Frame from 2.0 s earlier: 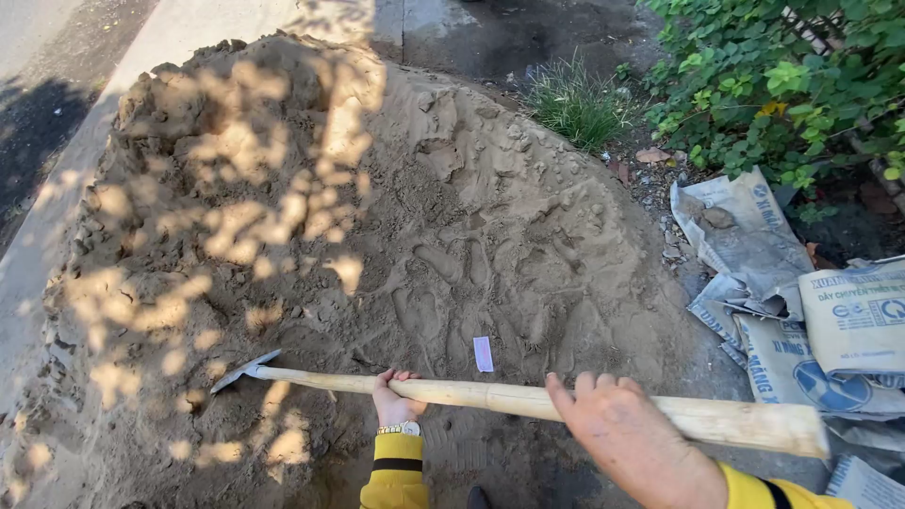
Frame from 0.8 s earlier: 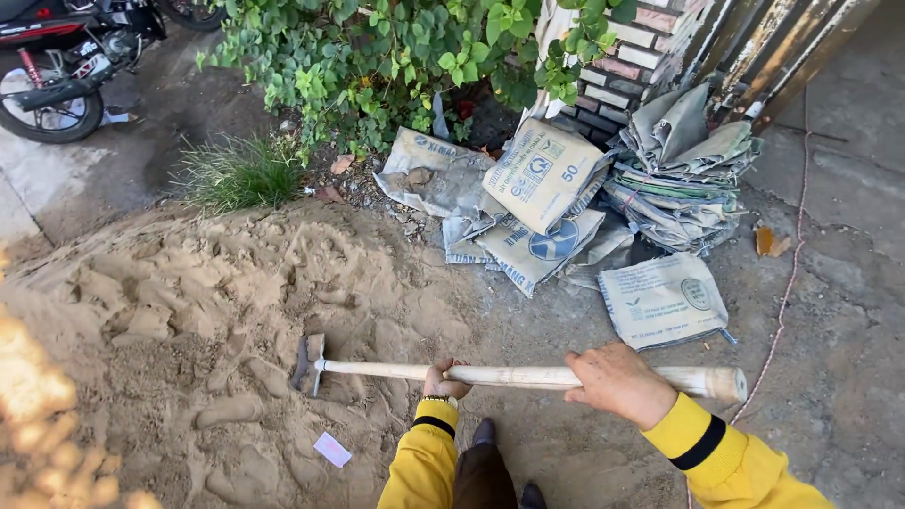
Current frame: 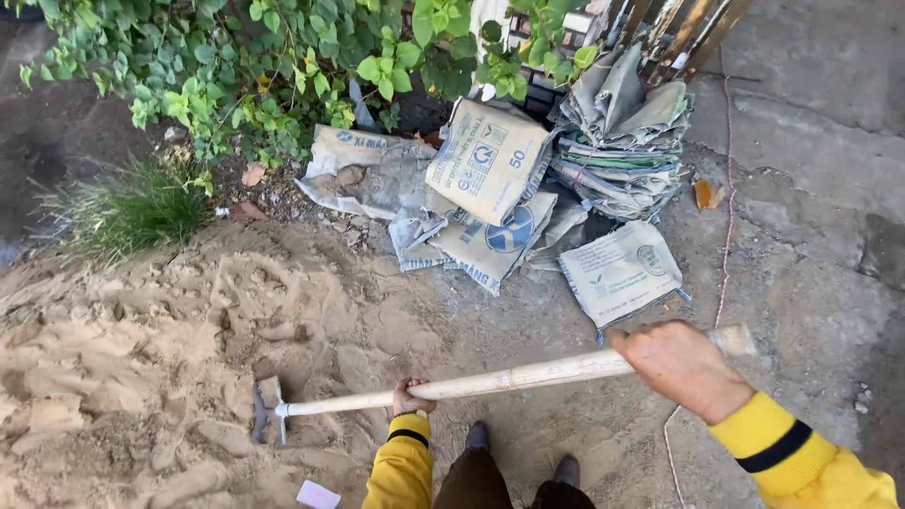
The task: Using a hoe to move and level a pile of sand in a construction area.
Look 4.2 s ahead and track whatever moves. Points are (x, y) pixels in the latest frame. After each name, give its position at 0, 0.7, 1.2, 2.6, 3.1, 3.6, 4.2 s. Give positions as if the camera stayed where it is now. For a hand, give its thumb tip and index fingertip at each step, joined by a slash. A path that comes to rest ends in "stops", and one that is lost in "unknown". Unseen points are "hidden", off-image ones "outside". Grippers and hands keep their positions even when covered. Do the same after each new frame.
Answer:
long wooden-handled shovel (hoe): (488, 383) (620, 377) (792, 402) (441, 380) (473, 375) (728, 307) (764, 329)
left hand: (411, 375)/(405, 382) (539, 361)/(536, 366) (662, 363)/(657, 364) (356, 392)/(349, 393) (385, 385)/(381, 392) (628, 297)/(628, 296) (639, 315)/(635, 315)
right hand: (648, 345)/(633, 341) outside outside (583, 303)/(598, 304) (670, 301)/(652, 290) outside outside

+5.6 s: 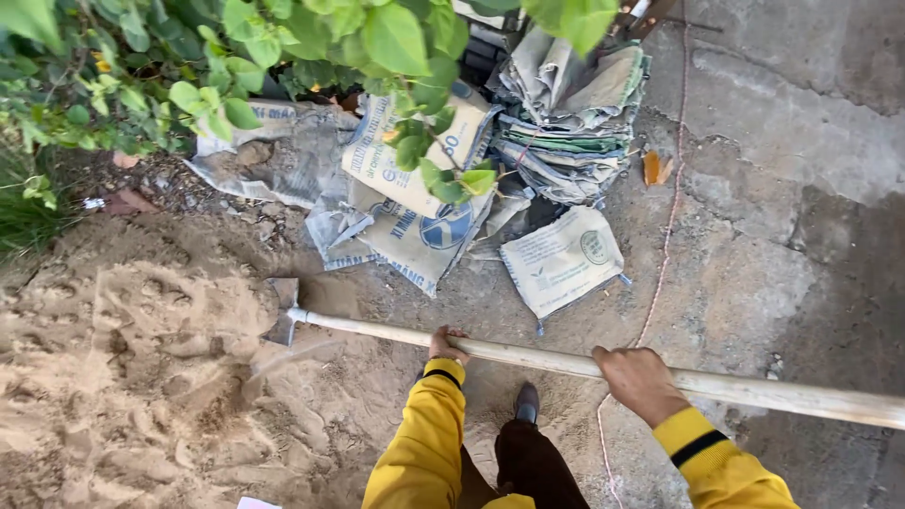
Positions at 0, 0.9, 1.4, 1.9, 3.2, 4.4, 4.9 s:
long wooden-handled shovel (hoe): (537, 358) (362, 361) (453, 401) (559, 363) (362, 423) (286, 429) (271, 421)
left hand: (446, 325)/(445, 331) (255, 372)/(258, 384) (369, 390)/(366, 396) (516, 360)/(515, 362) (290, 427)/(286, 433) unknown
right hand: (618, 367)/(604, 358) (403, 351)/(407, 351) (582, 379)/(552, 369) unknown

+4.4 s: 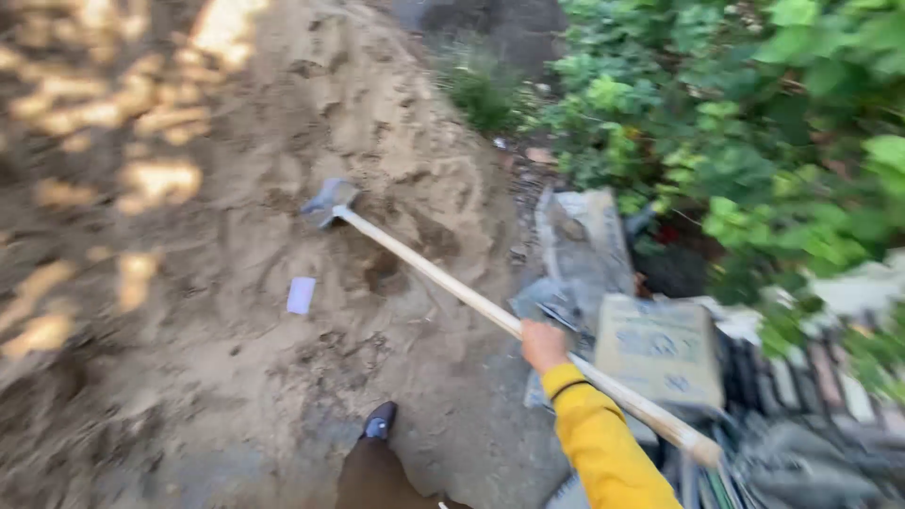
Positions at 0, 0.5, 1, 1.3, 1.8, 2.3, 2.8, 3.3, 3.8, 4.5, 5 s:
long wooden-handled shovel (hoe): (488, 308) (501, 297) (504, 290) (496, 283) (505, 283) (537, 307) (607, 462) (563, 448) (511, 332) (550, 407) (590, 489)
right hand: (531, 338)/(531, 337) (544, 331)/(544, 329) (543, 311)/(541, 309) (526, 305)/(524, 306) (548, 300)/(547, 293) (629, 377)/(626, 369) outside outside (598, 379)/(604, 373) outside outside

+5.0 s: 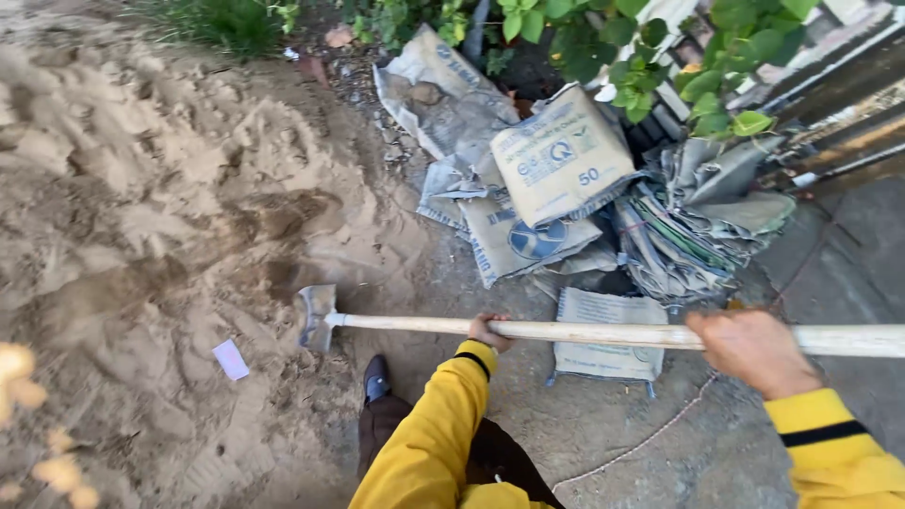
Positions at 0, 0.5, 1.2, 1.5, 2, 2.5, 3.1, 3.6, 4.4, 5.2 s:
long wooden-handled shovel (hoe): (566, 332) (503, 335) (278, 277) (388, 298) (671, 397) (832, 375) outside outside outside outside
left hand: (493, 314)/(489, 314) (444, 322)/(442, 323) (150, 315)/(173, 309) (251, 319)/(248, 321) (496, 334)/(493, 337) (637, 305)/(637, 307) (819, 282)/(820, 285) (901, 283)/(904, 284) outside outside
right hand: (716, 332)/(712, 329) (635, 341)/(630, 331) (323, 213)/(325, 221) (517, 242)/(516, 240) outside outside outside outside outside outside

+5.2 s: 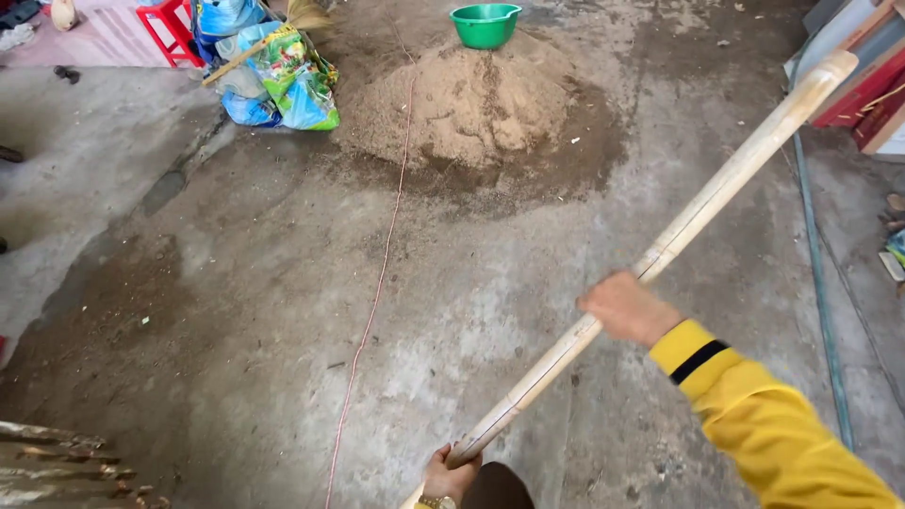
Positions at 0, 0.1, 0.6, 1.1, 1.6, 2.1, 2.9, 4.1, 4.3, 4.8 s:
long wooden-handled shovel (hoe): (530, 386) (540, 362) (618, 219) (663, 126) (645, 69) (690, 22) outside outside outside outside
left hand: (447, 449)/(450, 444) (460, 421)/(464, 418) (536, 249)/(537, 250) (595, 144)/(593, 143) (580, 111)/(578, 111) (640, 48)/(640, 47) (654, 4)/(653, 4) outside outside outside
right hand: (612, 305)/(605, 307) (611, 288)/(611, 290) (706, 168)/(703, 169) (753, 84)/(754, 83) (694, 21)/(699, 23) outside outside outside outside outside

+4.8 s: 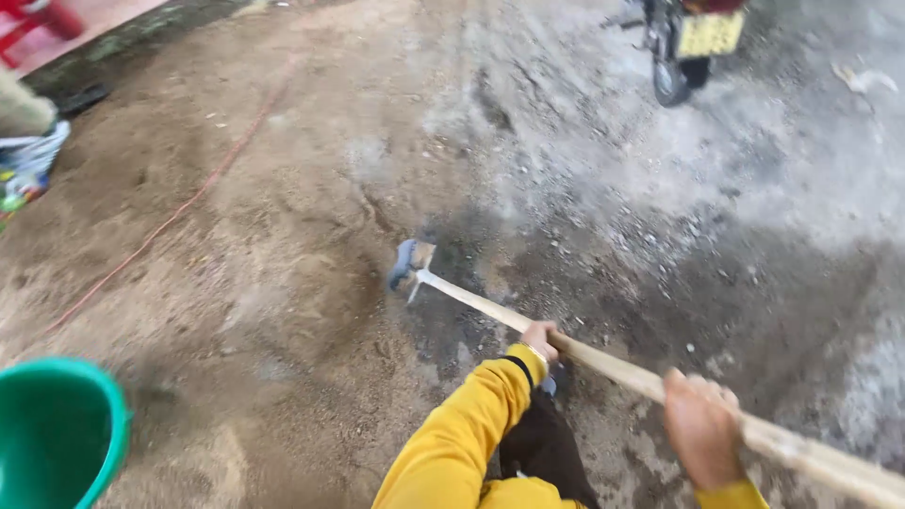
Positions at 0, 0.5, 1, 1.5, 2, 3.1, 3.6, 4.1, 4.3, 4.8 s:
long wooden-handled shovel (hoe): (601, 362) (621, 294) (639, 228) (637, 170) (579, 132) (424, 95) (475, 108) (503, 130) (477, 134) (461, 98)
left hand: (553, 328)/(553, 324) (548, 272)/(545, 276) (590, 214)/(589, 216) (593, 151)/(594, 156) (540, 150)/(535, 146) (361, 147)/(361, 152) (426, 132)/(425, 140) (478, 141)/(464, 144) (409, 177)/(417, 175) (410, 159)/(407, 159)
right hand: (680, 384)/(685, 392) (703, 291)/(700, 285) (783, 250)/(774, 233) (772, 183)/(756, 172) (663, 100)/(654, 103) (471, 30)/(482, 19) (559, 53)/(552, 45) (583, 66)/(584, 82) (539, 66)/(541, 70) outside

